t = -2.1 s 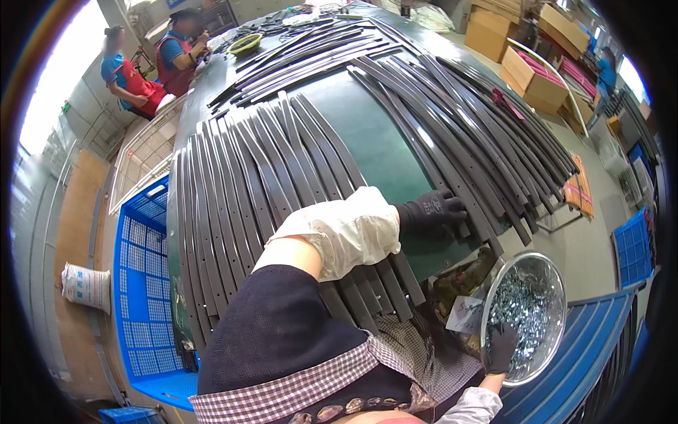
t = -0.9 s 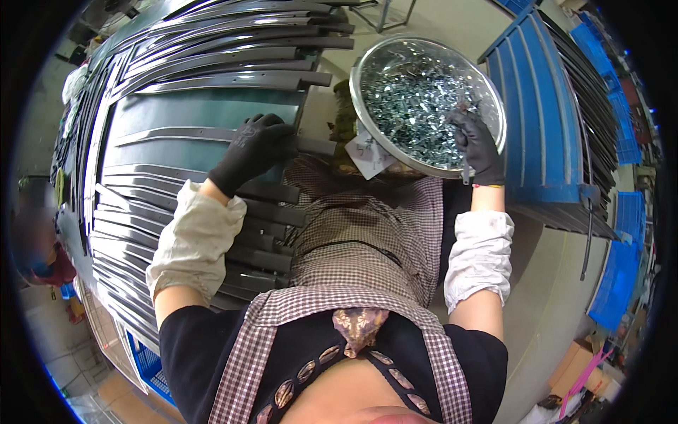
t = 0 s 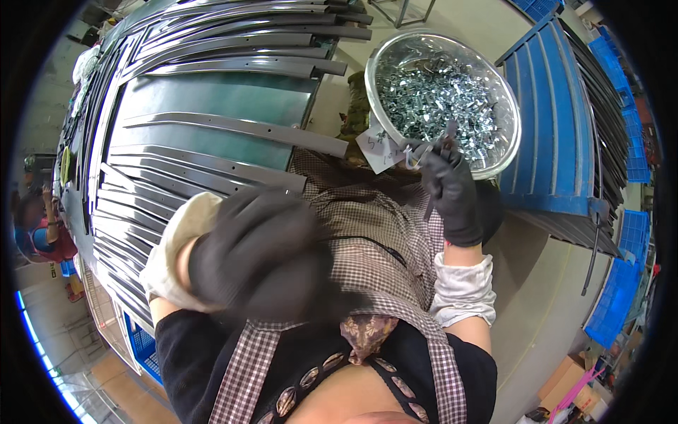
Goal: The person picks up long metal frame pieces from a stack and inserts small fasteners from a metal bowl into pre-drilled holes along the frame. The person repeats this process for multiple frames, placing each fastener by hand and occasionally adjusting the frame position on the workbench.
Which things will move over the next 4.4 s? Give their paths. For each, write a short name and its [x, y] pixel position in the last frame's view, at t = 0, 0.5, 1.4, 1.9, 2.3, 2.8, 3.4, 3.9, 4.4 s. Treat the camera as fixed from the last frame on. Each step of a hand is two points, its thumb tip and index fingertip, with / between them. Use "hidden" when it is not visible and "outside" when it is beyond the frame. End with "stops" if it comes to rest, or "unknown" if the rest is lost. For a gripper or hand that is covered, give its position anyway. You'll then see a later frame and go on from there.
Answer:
long curved dark metal bar: [238, 125] [238, 125] [235, 119] [238, 122] [235, 123] [226, 123] [197, 149] [202, 156] [202, 156]
long curved dark metal bar: [238, 65] [238, 65] [238, 65] [238, 65] [238, 65] [238, 65] [238, 65] [217, 64] [232, 105]
slim metal insertion tool: [438, 175] [365, 185] [369, 164] [362, 151] [362, 163] hidden hidden hidden hidden
small silver fastener: [410, 152] [359, 184] [356, 159] [349, 147] hidden hidden hidden hidden hidden
left hand: [347, 283]/[336, 244] [343, 211]/[339, 196] [311, 153]/[319, 129] [313, 153]/[321, 133] [312, 153]/[320, 132] [311, 152]/[322, 135] [299, 202]/[302, 184] [288, 76]/[286, 57] [302, 132]/[301, 108]
right hand: [426, 161]/[418, 157] [354, 195]/[348, 184] [369, 167]/[369, 144] [356, 155]/[363, 148] [369, 173]/[375, 172] [407, 166]/[412, 164] [452, 132]/[454, 122] [449, 114]/[463, 122] [432, 131]/[433, 132]

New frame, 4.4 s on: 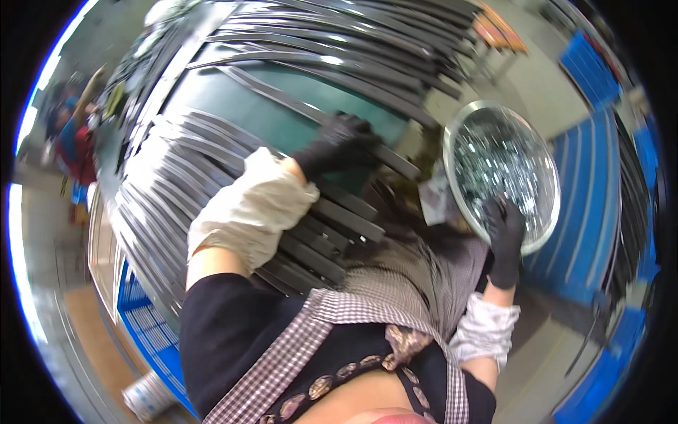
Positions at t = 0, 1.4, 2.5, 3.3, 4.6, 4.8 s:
long curved dark metal bar: [312, 113] [332, 132] [314, 142] [313, 142] [255, 144] [263, 147]
long curved dark metal bar: [318, 70] [318, 70] [318, 70] [318, 70] [318, 70] [303, 79]
slim metal insertion tool: hidden [418, 236] [423, 217] [426, 222] hidden hidden
small silver fastener: hidden [409, 227] [410, 210] hidden hidden hidden
left hand: [373, 164]/[378, 141] [389, 241]/[404, 229] [384, 198]/[397, 185] [381, 199]/[397, 183] [357, 213]/[360, 205] [365, 117]/[369, 92]
right hand: [486, 201]/[485, 200] [403, 239]/[409, 232] [420, 223]/[427, 202] [432, 235]/[434, 227] [493, 204]/[495, 197] [506, 209]/[509, 204]

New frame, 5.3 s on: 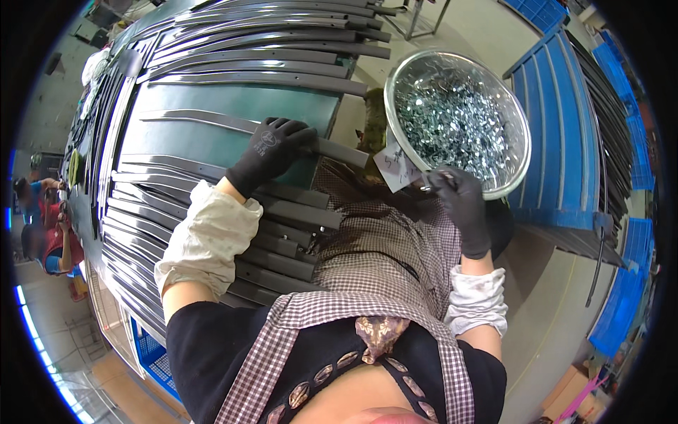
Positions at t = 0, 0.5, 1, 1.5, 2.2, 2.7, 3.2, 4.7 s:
long curved dark metal bar: [249, 127] [261, 134] [261, 134] [257, 136] [262, 138] [254, 137] [265, 139] [206, 176]
slim metal insertion tool: [436, 184] [377, 200] [383, 197] [391, 186] [388, 188] [378, 163] [387, 188] hidden
small silver fastener: [426, 188] [365, 210] [373, 193] [383, 181] [372, 186] hidden hidden hidden
left hand: [307, 152]/[312, 134] [348, 210]/[365, 195] [350, 205]/[370, 191] [341, 174]/[352, 153] [342, 176]/[351, 155] [342, 173]/[352, 155] [339, 177]/[350, 153] [361, 215]/[375, 199]
right hand: [433, 174]/[431, 176] [371, 210]/[364, 205] [371, 221]/[376, 195] [397, 188]/[395, 164] [393, 189]/[388, 165] [386, 178]/[391, 169] [394, 194]/[394, 188] [459, 159]/[464, 142]

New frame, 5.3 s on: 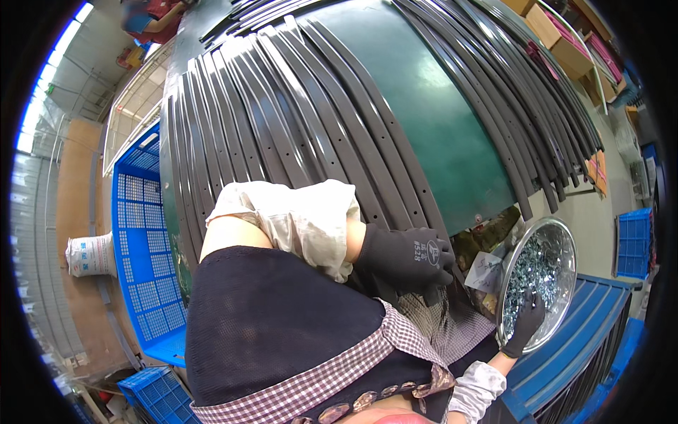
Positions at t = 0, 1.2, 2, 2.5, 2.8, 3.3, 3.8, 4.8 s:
long curved dark metal bar: [403, 143] [392, 119] stops
long curved dark metal bar: [477, 103] [477, 103] [477, 103] [447, 124] [445, 126] [445, 144] [448, 153] [448, 152]
slim metal insertion tool: hidden [489, 291] [469, 312] [481, 303] [485, 300] [480, 286] [473, 282] [476, 276]
small silver fastener: hidden [481, 296] [482, 286] [484, 289] [484, 291] [480, 278] [469, 270] hidden
left hand: [423, 293]/[442, 281] [469, 295]/[480, 283] [495, 221]/[514, 214] [479, 198]/[490, 189] [475, 210]/[486, 195] [465, 224]/[482, 217] [467, 224]/[482, 219] [461, 218]/[479, 213]
right hand: [527, 294]/[530, 293] [468, 297]/[460, 287] [478, 298]/[476, 284] [477, 300]/[486, 286] [475, 301]/[487, 286] [476, 290]/[493, 280] [476, 289]/[491, 276] [473, 287]/[471, 289]

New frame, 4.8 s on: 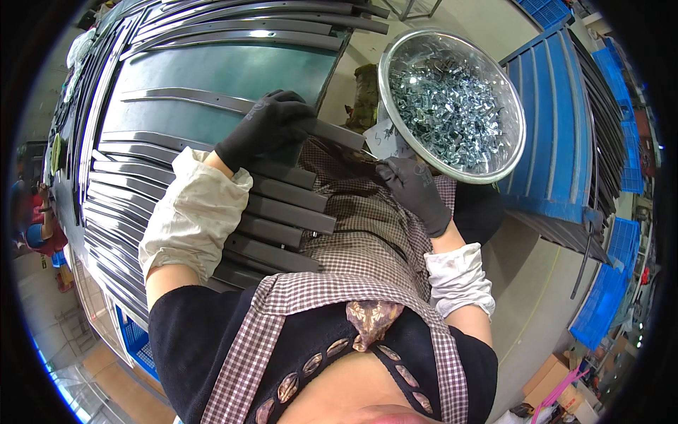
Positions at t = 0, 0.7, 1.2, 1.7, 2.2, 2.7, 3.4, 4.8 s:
long curved dark metal bar: [242, 106] [218, 100] [179, 135] [178, 137] [196, 118] stops
left hand: [301, 135]/[311, 113] [307, 126]/[311, 111] [286, 146]/[290, 133] [286, 141]/[289, 135] [289, 116]/[281, 91] [257, 153]/[258, 130] [264, 132]/[258, 118] [264, 112]/[244, 91]
right hand: [381, 169]/[386, 170] [396, 178]/[399, 155] [392, 131]/[392, 107] [406, 121]/[412, 119] [457, 175]/[457, 180] [399, 167]/[395, 176] [418, 153]/[415, 161] [502, 154]/[497, 156]

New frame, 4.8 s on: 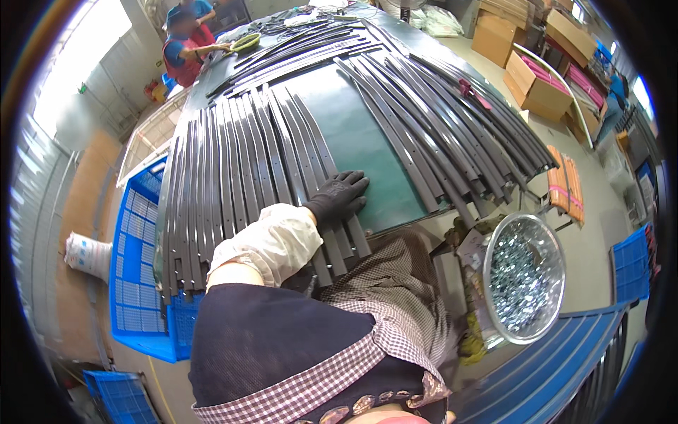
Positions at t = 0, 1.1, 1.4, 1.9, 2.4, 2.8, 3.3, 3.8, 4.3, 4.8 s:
long curved dark metal bar: [392, 138] [407, 138] [402, 142] [402, 164] [399, 170] [397, 170] [408, 169] [408, 169] [393, 161] [405, 175]
slim metal insertion tool: hidden hidden hidden hidden hidden hidden [457, 276] [442, 284] [451, 286] [450, 273]
small silver fastener: hidden hidden hidden hidden hidden hidden [445, 282] [437, 276] [446, 278] [445, 267]
left hand: [366, 201]/[370, 177] [442, 191]/[455, 176] [428, 191]/[436, 183] [420, 210]/[433, 203] [419, 216]/[424, 211] [411, 225]/[416, 222] [427, 267]/[446, 261] [416, 271]/[439, 271] [428, 238]/[446, 237] [420, 243]/[442, 234]
right hand: [473, 379]/[469, 378] [506, 310]/[508, 310] [502, 307]/[506, 306] [503, 304]/[507, 302] [520, 302]/[523, 304] [533, 302]/[534, 303] [459, 275]/[456, 275] [424, 287]/[430, 274] [442, 287]/[450, 278] [440, 275]/[450, 269]

